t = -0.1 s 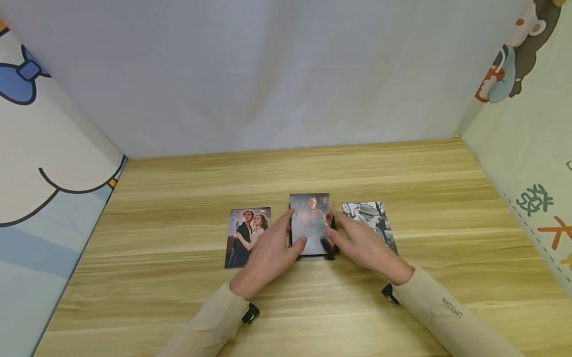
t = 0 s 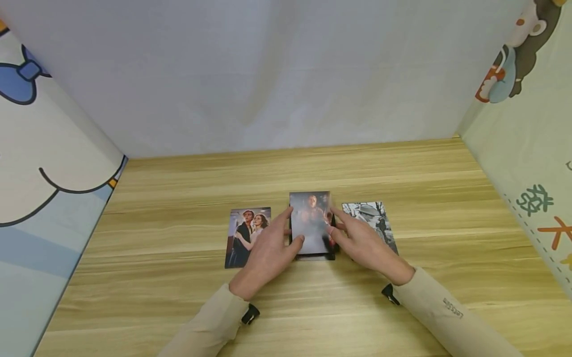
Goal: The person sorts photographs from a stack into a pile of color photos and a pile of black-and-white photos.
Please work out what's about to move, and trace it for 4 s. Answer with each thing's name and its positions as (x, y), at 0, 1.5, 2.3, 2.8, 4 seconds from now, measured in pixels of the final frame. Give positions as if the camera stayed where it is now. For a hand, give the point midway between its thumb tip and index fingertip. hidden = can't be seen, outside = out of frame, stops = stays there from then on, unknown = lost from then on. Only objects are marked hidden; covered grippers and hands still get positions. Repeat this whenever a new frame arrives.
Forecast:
color photo of a couple in warm light: (311, 222) (307, 216) (301, 214) (292, 213) (267, 217)
left hand: (294, 218) (278, 215) (273, 214) (266, 213) (242, 217)
right hand: (324, 215) (325, 211) (318, 212) (311, 213) (287, 215)

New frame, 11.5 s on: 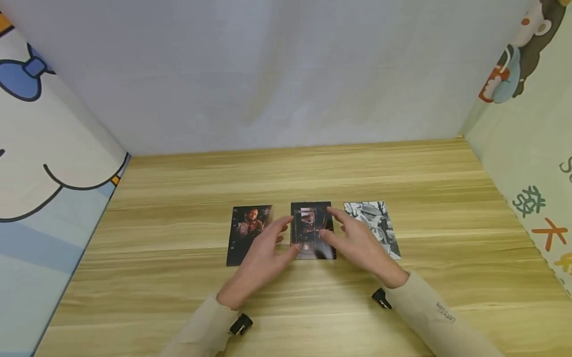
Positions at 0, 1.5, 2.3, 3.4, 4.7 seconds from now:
dark color photo of a red-toned interior: (312, 230) (313, 230) (314, 226) (313, 221) (301, 218)
left hand: (292, 228) (297, 228) (292, 224) (288, 224) (274, 220)

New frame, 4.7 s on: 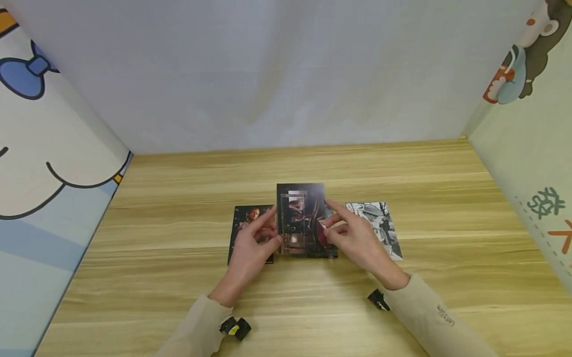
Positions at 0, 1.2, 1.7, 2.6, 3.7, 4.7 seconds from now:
dark color photo of a red-toned interior: (302, 218) (281, 218) (273, 218) (259, 220) (250, 224) (251, 231)
left hand: (276, 220) (256, 217) (249, 217) (236, 218) (228, 220) (228, 225)
right hand: (320, 214) (301, 213) (294, 212) (280, 212) (270, 215) (270, 219)

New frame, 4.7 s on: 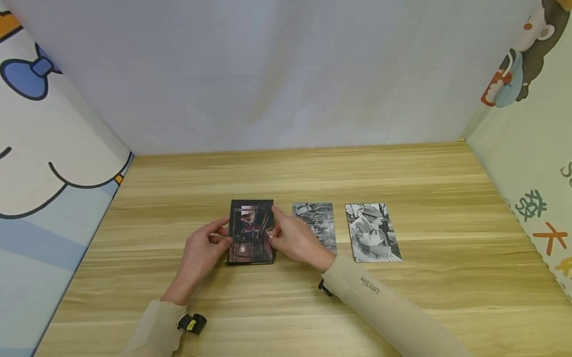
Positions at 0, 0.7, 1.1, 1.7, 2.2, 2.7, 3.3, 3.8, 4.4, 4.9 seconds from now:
left hand: (229, 226) (230, 229) (231, 230) (231, 230) (232, 230) (231, 226) (248, 219) (272, 221) (293, 225) (297, 227)
right hand: (270, 220) (270, 221) (270, 221) (271, 221) (270, 221) (271, 221) (285, 216) (302, 216) (318, 218) (321, 219)

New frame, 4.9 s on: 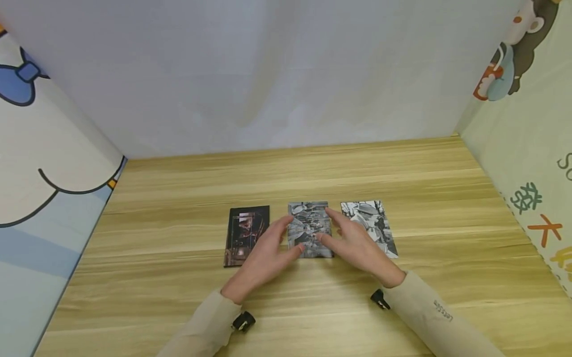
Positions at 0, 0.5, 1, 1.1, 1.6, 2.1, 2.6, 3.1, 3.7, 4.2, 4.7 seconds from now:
black-and-white group photo: (309, 229) (309, 230) (309, 226) (310, 225) (310, 226) (314, 221) (322, 218) (333, 216) (350, 216) (363, 216) (368, 221)
left hand: (294, 227) (296, 228) (295, 229) (295, 229) (293, 225) (290, 220) (295, 218) (305, 217) (321, 216) (334, 215) (340, 219)
right hand: (317, 218) (316, 220) (321, 212) (322, 211) (326, 209) (329, 207) (337, 204) (348, 203) (363, 201) (375, 202) (380, 206)

